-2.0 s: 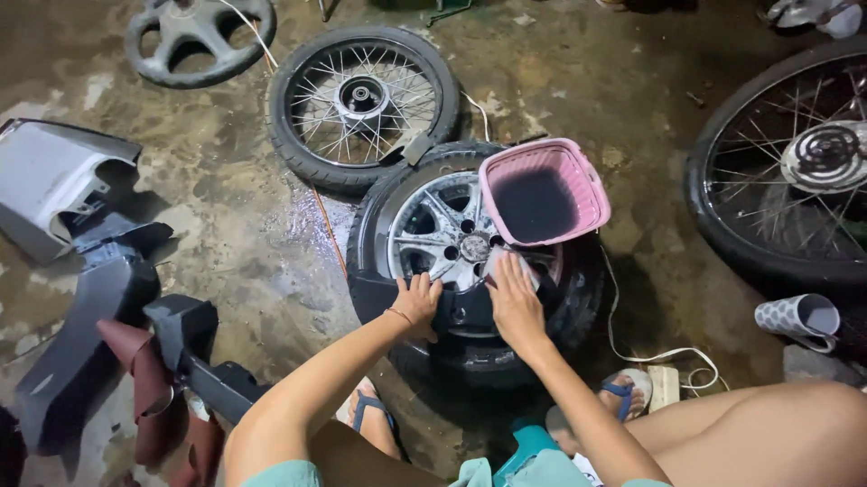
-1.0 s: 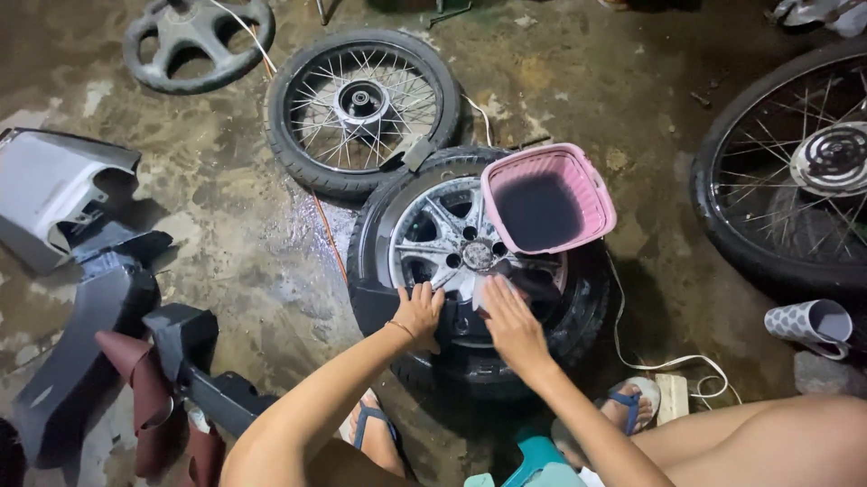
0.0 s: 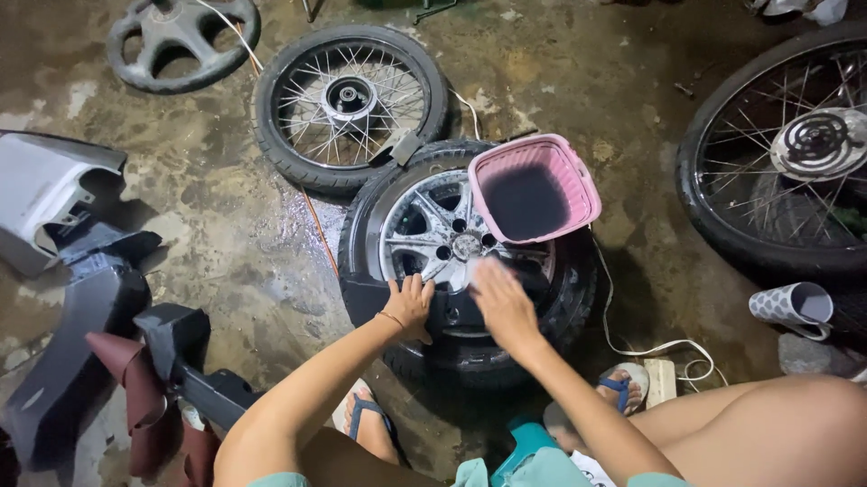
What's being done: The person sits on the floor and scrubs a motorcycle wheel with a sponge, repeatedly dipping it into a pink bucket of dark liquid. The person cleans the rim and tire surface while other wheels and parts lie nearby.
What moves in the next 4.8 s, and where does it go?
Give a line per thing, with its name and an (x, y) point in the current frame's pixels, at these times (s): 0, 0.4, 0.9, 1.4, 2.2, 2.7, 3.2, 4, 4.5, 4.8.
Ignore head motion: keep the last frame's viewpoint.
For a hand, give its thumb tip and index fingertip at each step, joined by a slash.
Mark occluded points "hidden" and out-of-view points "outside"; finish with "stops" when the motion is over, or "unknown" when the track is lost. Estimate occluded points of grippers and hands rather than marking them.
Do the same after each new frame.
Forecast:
grey and reddish sanding sponge: (485, 272) (473, 280) (487, 265) (494, 259) (499, 261) (498, 262) (466, 288) (498, 257) (500, 265) (463, 309)
right hand: (473, 296)/(472, 269) (468, 304)/(465, 276) (482, 285)/(481, 264) (479, 282)/(484, 256) (481, 280)/(485, 255) (477, 285)/(483, 259) (466, 312)/(457, 285) (492, 280)/(491, 262) (479, 284)/(485, 259) (465, 329)/(456, 305)

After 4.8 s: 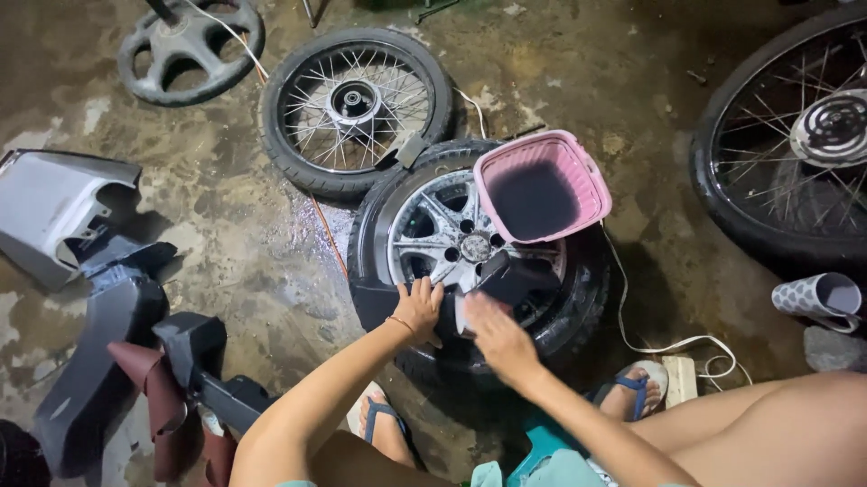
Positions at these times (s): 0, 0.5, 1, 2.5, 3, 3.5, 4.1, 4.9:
grey and reddish sanding sponge: (474, 313) (480, 302) (500, 281) (531, 266) (525, 267) (502, 270) (481, 292) (543, 265)
right hand: (477, 333)/(466, 308) (463, 334)/(477, 295) (484, 307)/(492, 278) (501, 283)/(516, 258) (499, 283)/(512, 259) (473, 290)/(489, 264) (473, 319)/(468, 291) (527, 278)/(532, 274)

